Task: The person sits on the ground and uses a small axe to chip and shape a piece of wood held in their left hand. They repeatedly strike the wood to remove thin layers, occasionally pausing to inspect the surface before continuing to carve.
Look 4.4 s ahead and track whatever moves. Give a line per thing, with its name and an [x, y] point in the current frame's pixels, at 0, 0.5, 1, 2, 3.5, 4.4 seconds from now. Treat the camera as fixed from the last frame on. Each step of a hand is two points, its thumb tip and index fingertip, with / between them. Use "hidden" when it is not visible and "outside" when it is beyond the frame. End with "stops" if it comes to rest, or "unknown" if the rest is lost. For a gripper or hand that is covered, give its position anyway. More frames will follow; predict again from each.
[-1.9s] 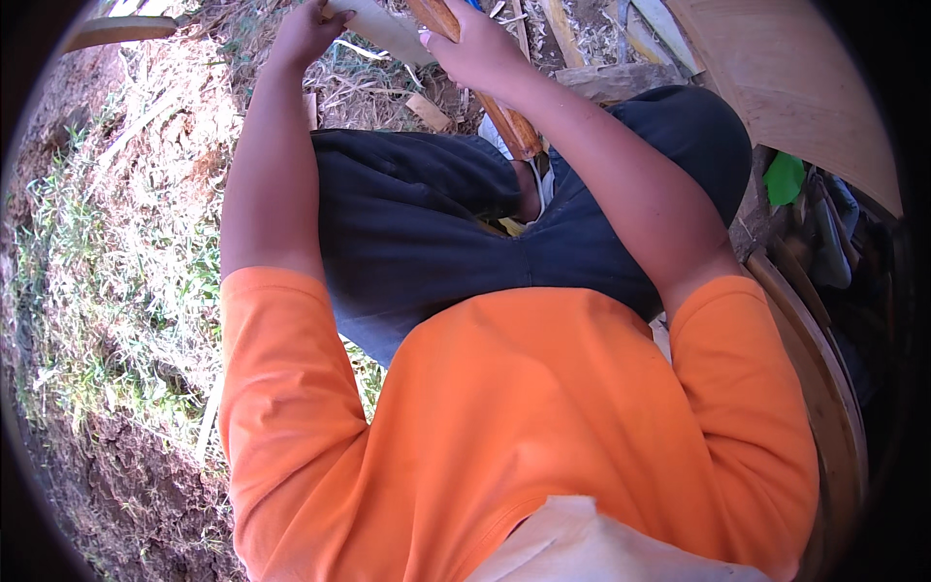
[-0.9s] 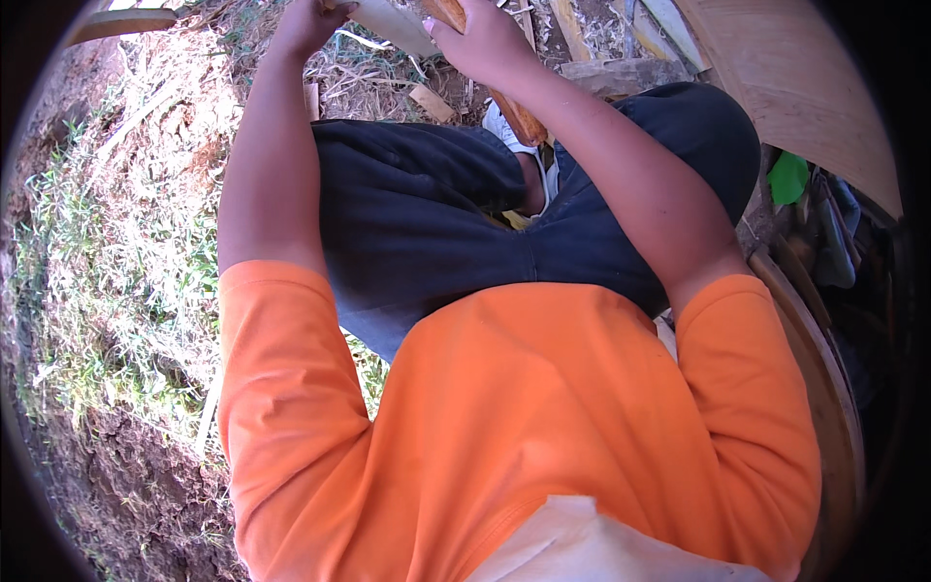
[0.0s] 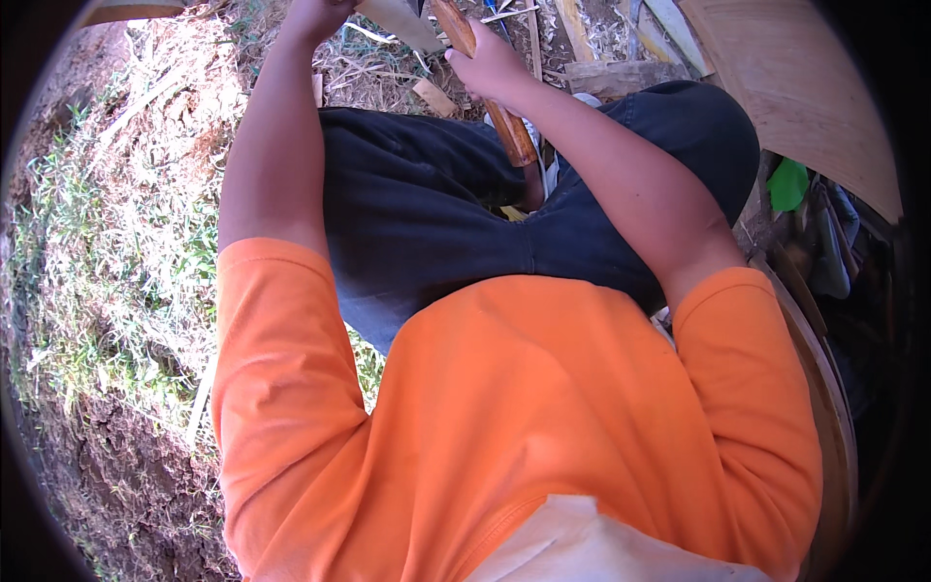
small axe with wooden handle: [477, 64] [483, 63] [478, 64] [492, 49] [482, 66] [484, 65]
pale curved wooden slat: [390, 13] [397, 16] [394, 16] [407, 20] stops
right hand: [453, 45]/[464, 16] [452, 50]/[464, 27] [448, 49]/[460, 28] [453, 21]/outside [454, 45]/[467, 13] [453, 49]/[462, 41]

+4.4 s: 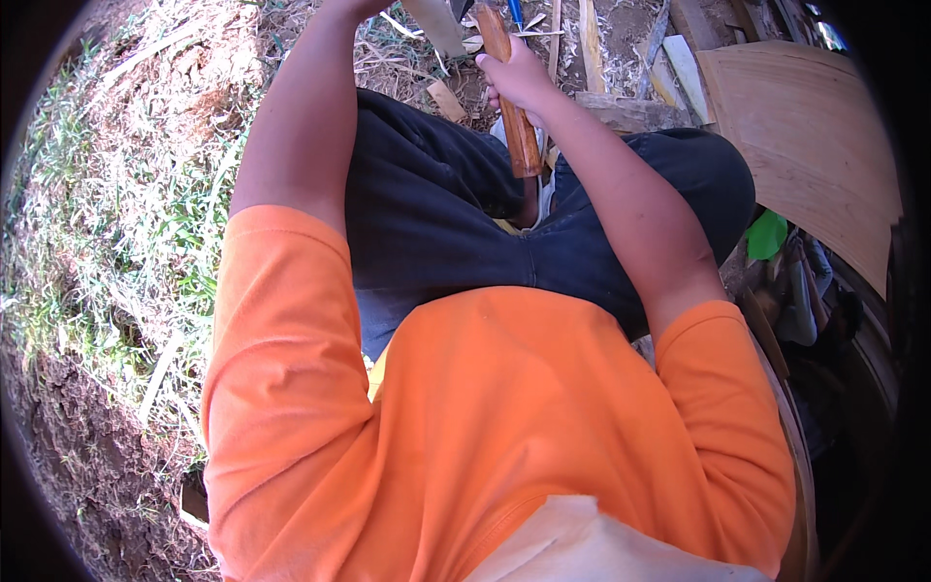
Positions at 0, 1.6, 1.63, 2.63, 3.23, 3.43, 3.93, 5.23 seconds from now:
small axe with wooden handle: [506, 79] [506, 80] [505, 79] [501, 60] [502, 61] [505, 80] [503, 63] [503, 81]
right hand: [480, 57]/[489, 51] [478, 51]/[486, 48] [478, 48]/[486, 42] [483, 39]/[508, 10] [470, 33]/[486, 19] [481, 58]/[499, 31] [480, 34]/[496, 21] [478, 53]/[485, 51]

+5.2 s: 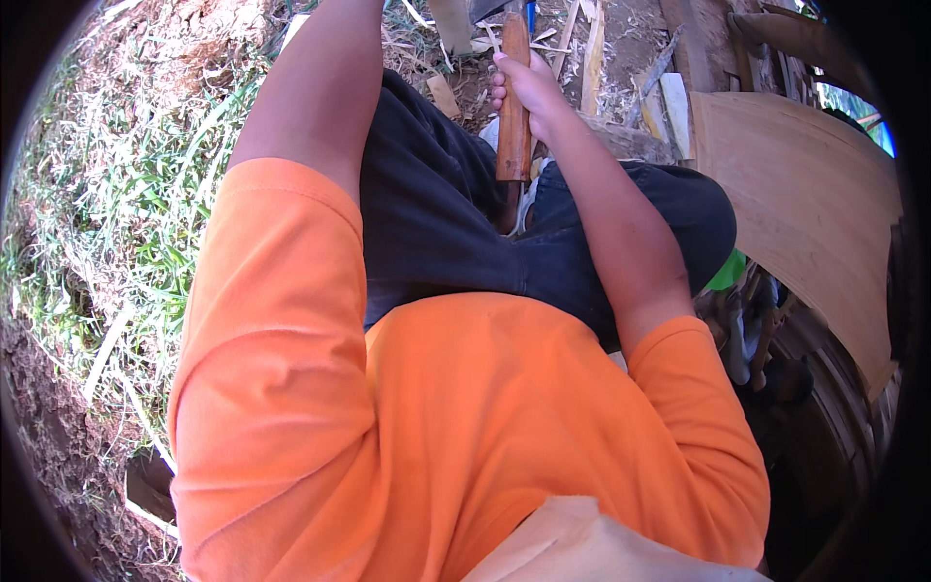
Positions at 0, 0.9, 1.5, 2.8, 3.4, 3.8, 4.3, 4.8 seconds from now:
small axe with wooden handle: [514, 87] [523, 99] [561, 91] [470, 122] stops
pale curved wooden slat: [451, 19] [442, 13] outside [452, 25] [433, 23] [458, 15] [422, 19] outside
right hand: [494, 55]/[499, 54] [505, 75]/[510, 76] [540, 89]/[544, 65] [549, 65]/[547, 57] [535, 57]/[535, 56] [516, 74]/[520, 67] [504, 27]/[515, 11] outside

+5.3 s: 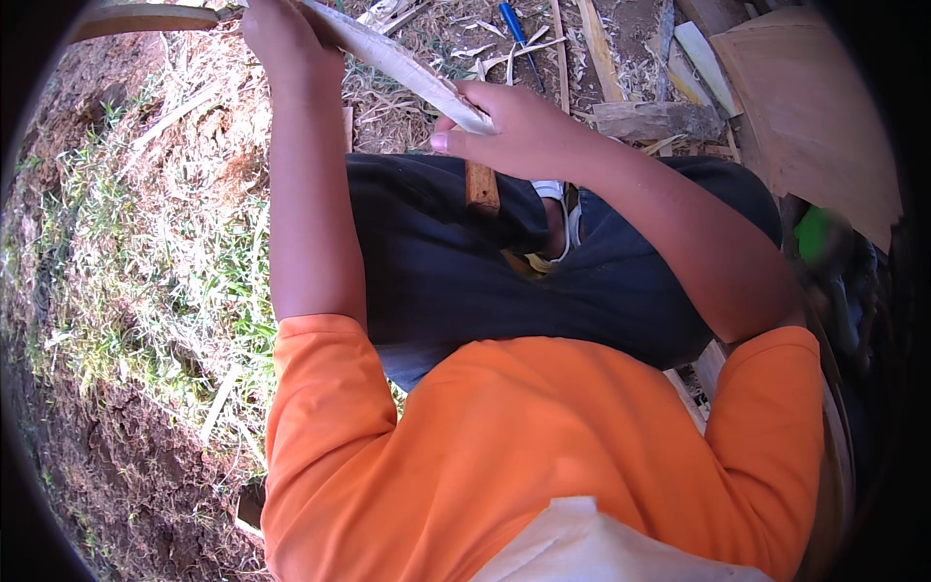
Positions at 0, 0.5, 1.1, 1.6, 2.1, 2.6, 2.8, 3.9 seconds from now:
pale curved wooden slat: [375, 52] [359, 13] [369, 70] [377, 68] [387, 48] [398, 97] [404, 100] [438, 110]
blue-handled metal file: [524, 48] [524, 48] [524, 48] [516, 46] [548, 27] [545, 165] [392, 402] [632, 125]
right hand: [438, 131]/[446, 114] [549, 101]/[559, 98] [539, 89]/[540, 80] [532, 90]/[536, 82] [573, 28]/[585, 17] outside [545, 141]/[532, 141] [657, 100]/[646, 58]

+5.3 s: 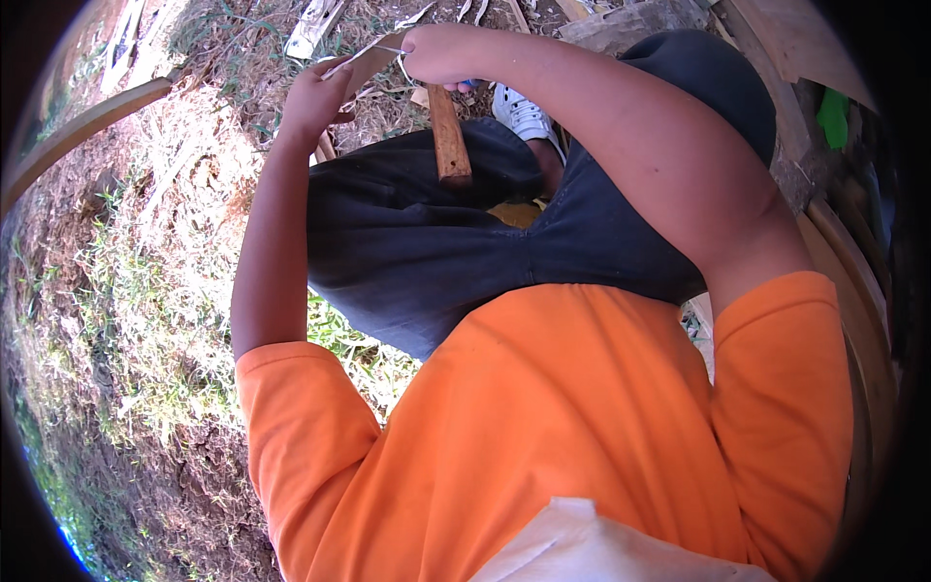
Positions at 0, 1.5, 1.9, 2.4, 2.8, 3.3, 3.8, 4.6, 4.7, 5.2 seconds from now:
pale curved wooden slat: [365, 64] [387, 51] [369, 60] [381, 54] [338, 58] [314, 82] [328, 70] outside outside [236, 62]
blue-handled metal file: [419, 57] [449, 41] [423, 48] [434, 23] [443, 45] [416, 65] [405, 28] outside outside [319, 47]
left hand: [350, 67]/[351, 61] [380, 58]/[377, 52] [353, 59]/[350, 62] [359, 56]/[346, 61] [307, 50]/[289, 60] [249, 88]/[245, 95] [209, 104]/[231, 102] outside outside [177, 74]/[170, 54]
right hand: [419, 67]/[415, 66] [444, 45]/[458, 61] [419, 54]/[431, 56] [441, 42]/[441, 35] [448, 57]/[455, 59] [441, 71]/[439, 65] outside [388, 2]/outside [379, 1]/outside [376, 74]/[342, 28]

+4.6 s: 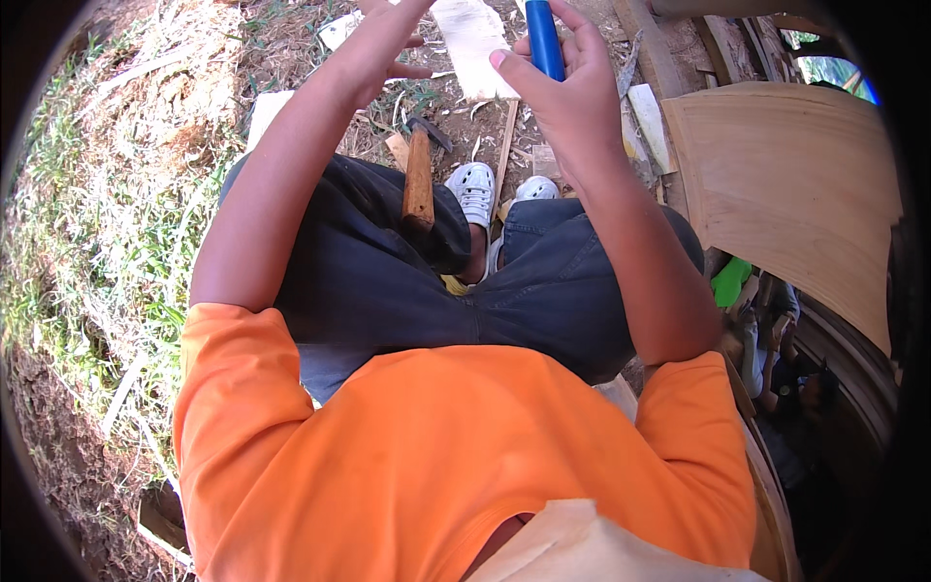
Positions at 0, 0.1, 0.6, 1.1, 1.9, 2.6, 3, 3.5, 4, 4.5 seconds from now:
pale curved wooden slat: [471, 32] [481, 30] outside [347, 1] [340, 4] [335, 3] [314, 3] [329, 6] [333, 7] [356, 4]
blue-handled metal file: [537, 9] [546, 2] [453, 45] [453, 48] [450, 49] [455, 48] [452, 49] [448, 51] [443, 62] [444, 63]
left hand: outside outside/[471, 11] outside outside outside outside outside outside outside outside
right hand: [503, 56]/[544, 11] [503, 51]/[546, 1] [483, 97]/[475, 47] [478, 105]/[470, 49] [489, 114]/[476, 48] [487, 99]/[470, 52] [489, 101]/[476, 50] [483, 104]/[471, 49] [474, 115]/[460, 60] [467, 112]/[456, 64]

